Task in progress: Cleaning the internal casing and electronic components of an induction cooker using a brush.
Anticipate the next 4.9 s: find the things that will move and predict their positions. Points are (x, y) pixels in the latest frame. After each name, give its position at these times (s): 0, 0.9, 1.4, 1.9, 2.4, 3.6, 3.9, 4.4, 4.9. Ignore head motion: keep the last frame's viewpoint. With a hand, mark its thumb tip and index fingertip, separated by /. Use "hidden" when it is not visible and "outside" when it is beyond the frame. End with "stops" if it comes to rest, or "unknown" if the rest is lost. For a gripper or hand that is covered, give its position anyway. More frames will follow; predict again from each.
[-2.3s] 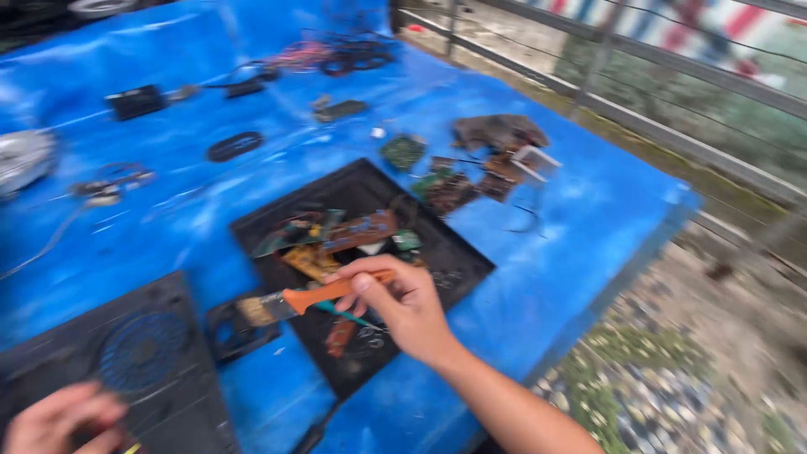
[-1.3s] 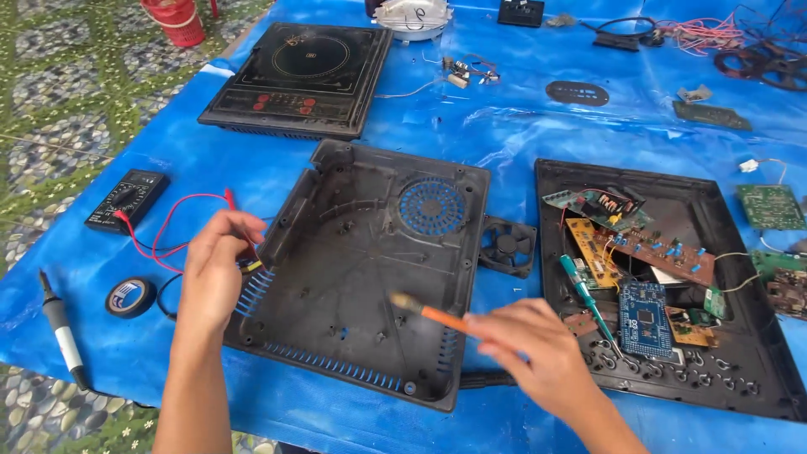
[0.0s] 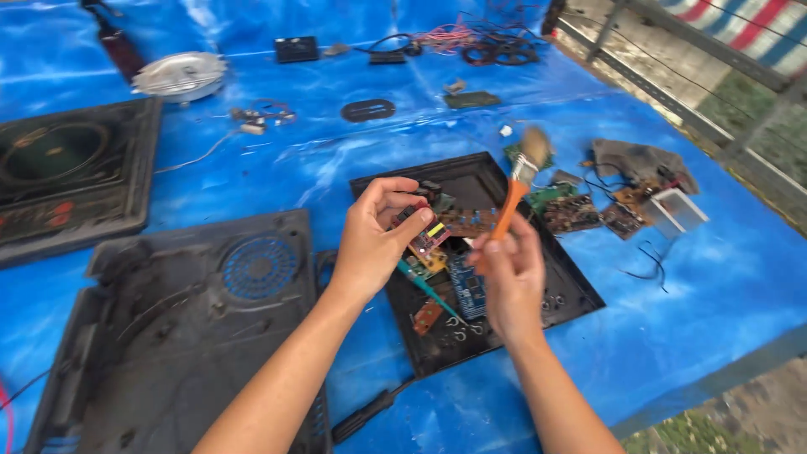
orange-handled paintbrush: (516, 193) (513, 239) (566, 256) (530, 256) (538, 240) (542, 235) (545, 232) (536, 239) (534, 241)
small red circuit board with yellow transformer: (422, 227) (461, 238) (448, 245) (446, 253) (470, 248) (482, 244) stops
left hand: (426, 213)/(413, 186) (454, 271)/(462, 211) (444, 278)/(440, 223) (449, 286)/(450, 236) (464, 281)/(469, 225) (458, 258)/(464, 258) (457, 258)/(463, 258) (454, 257)/(450, 262) (459, 262)/(455, 257)
right hand: (491, 243)/(503, 218) (471, 261)/(473, 260) (524, 256)/(516, 243) (507, 260)/(494, 248) (496, 247)/(488, 245) (496, 245)/(493, 243) (496, 245)/(492, 243) (494, 244)/(490, 243) (494, 246)/(489, 249)

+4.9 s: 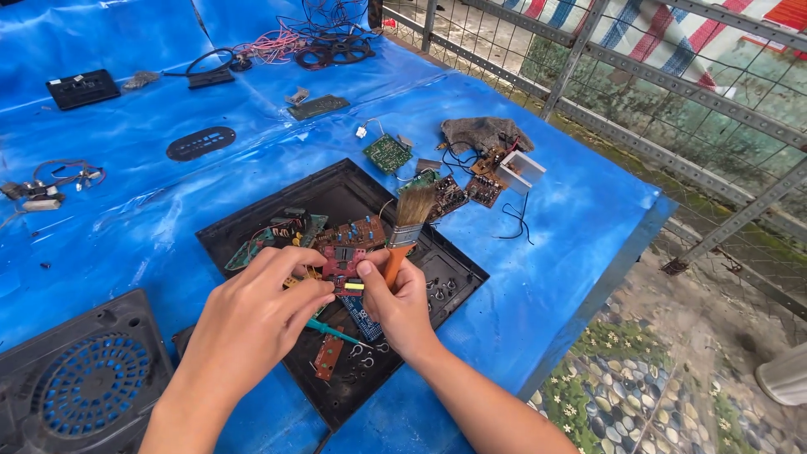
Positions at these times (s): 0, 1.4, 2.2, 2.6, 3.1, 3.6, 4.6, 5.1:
orange-handled paintbrush: (401, 247) (400, 250) (388, 260) (351, 275) (355, 324) (345, 356) (328, 398) (340, 395)
small red circuit board with yellow transformer: (343, 270) (342, 268) (337, 293) (291, 331) (120, 381) (204, 376) (218, 383) (216, 385)
left hand: (328, 299)/(322, 295) (321, 294)/(319, 290) (337, 322)/(337, 265) (303, 362)/(278, 301) (109, 401)/(144, 358) (157, 389)/(245, 354) (178, 389)/(258, 405) (184, 395)/(227, 426)
right hand: (364, 265)/(361, 269) (364, 267)/(364, 270) (353, 281)/(347, 284) (333, 294)/(319, 305) (317, 339)/(314, 355) (299, 369)/(281, 349) (272, 410)/(253, 394) (273, 411)/(260, 390)

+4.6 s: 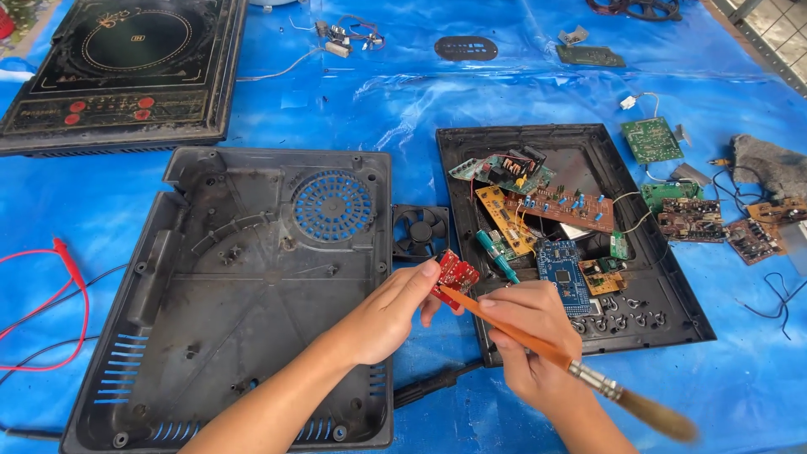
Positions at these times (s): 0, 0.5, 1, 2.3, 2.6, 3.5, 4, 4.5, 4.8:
orange-handled paintbrush: (561, 359) (563, 363) (575, 353) (654, 345) (617, 321) (568, 310) (561, 310) (581, 313) (544, 298)
small red circuit board with yellow transformer: (453, 276) (455, 277) (463, 277) (465, 281) (469, 294) (440, 312) stops
left hand: (433, 263)/(465, 313) (438, 271)/(440, 314) (446, 281)/(460, 304) (476, 314)/(471, 252) (478, 323)/(468, 263) (437, 333)/(431, 295) stops
right hand: (499, 331)/(485, 307) (486, 329)/(484, 305) (486, 320)/(497, 306) (587, 325)/(571, 299) (549, 305)/(532, 291) (489, 297)/(480, 297) (479, 293)/(469, 296) (488, 294)/(477, 298) (483, 295)/(483, 303)

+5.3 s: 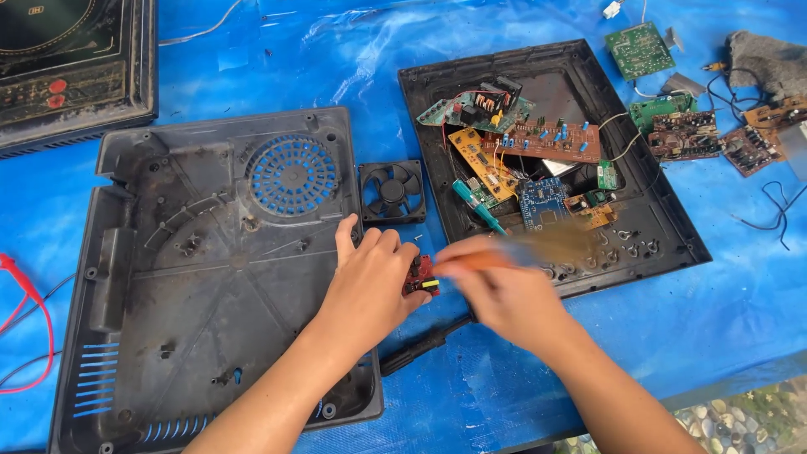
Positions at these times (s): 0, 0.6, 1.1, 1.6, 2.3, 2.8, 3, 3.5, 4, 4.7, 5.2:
orange-handled paintbrush: (511, 255) (454, 213) (430, 290) stops
small red circuit board with yellow transformer: (422, 275) (420, 275) (421, 259) (450, 251) (456, 258) (451, 262) (452, 261) (449, 266) (431, 254) (432, 252) (440, 252)
left hand: (417, 299)/(411, 261) (416, 299)/(415, 259) (434, 277)/(424, 238) (440, 272)/(441, 253) (442, 282)/(441, 252) (442, 282)/(438, 257) (443, 281)/(443, 253) (446, 283)/(439, 254) (422, 256)/(416, 232) (420, 255)/(415, 237) (433, 258)/(434, 238)
right hand: (453, 260)/(456, 272) (462, 258)/(469, 236) (474, 251)/(448, 274) (478, 256)/(470, 240) (475, 274)/(473, 240) (474, 282)/(474, 251) (474, 279)/(473, 248) (468, 288)/(474, 259) (449, 290)/(459, 277) (452, 284)/(459, 278) (453, 271)/(454, 245)

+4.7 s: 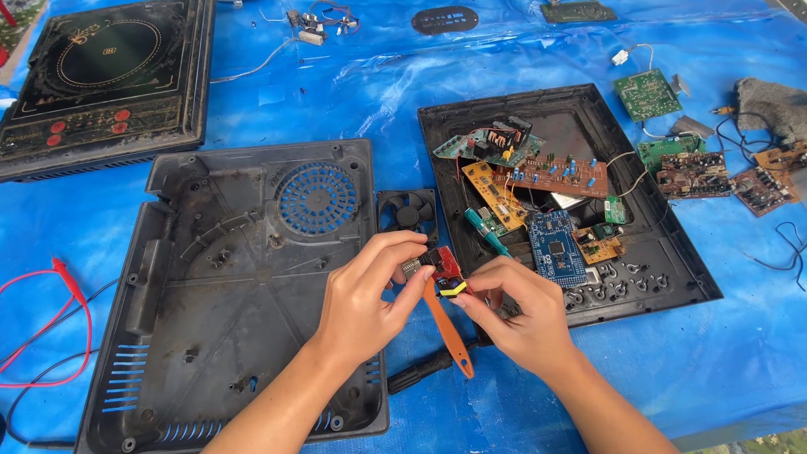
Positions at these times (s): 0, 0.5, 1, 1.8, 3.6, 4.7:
small red circuit board with yellow transformer: (440, 270) (447, 270) (460, 292) (458, 301) hidden (465, 317)
left hand: (429, 271)/(425, 255) (441, 275)/(442, 256) (445, 287)/(450, 261) (445, 289)/(453, 268) (438, 271)/(444, 241) (342, 318)/(356, 325)
right hand: (458, 300)/(465, 296) (459, 289)/(461, 265) (457, 336)/(467, 250) (448, 353)/(464, 272) unknown

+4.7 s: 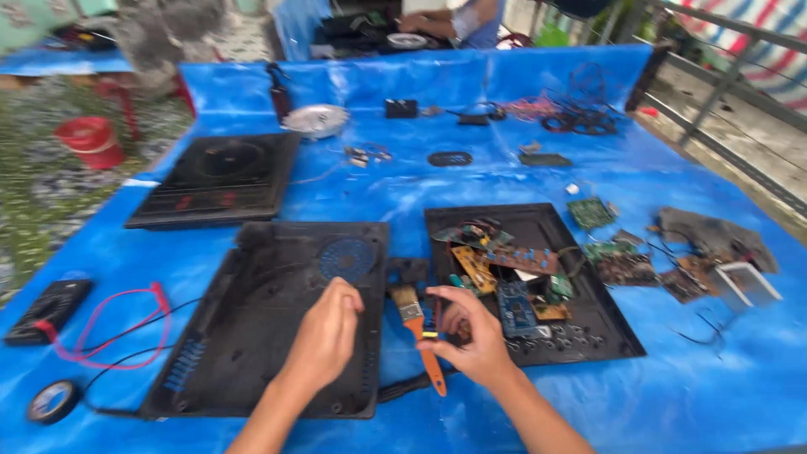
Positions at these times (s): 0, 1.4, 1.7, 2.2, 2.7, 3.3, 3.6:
small red circuit board with yellow transformer: (431, 318) (465, 323) (459, 313) (452, 321) (458, 294) (469, 287) (475, 288)
left hand: (354, 303)/(361, 318) (302, 391)/(286, 365) (333, 395)/(298, 391) (316, 420)/(277, 402) (351, 423)/(345, 385) (342, 394)/(343, 405) (348, 408)/(344, 407)
right hand: (421, 350)/(438, 294) (452, 350)/(476, 295) (448, 336)/(472, 289) (445, 349)/(467, 298) (461, 306)/(461, 274) (468, 308)/(477, 269) (473, 312)/(485, 270)

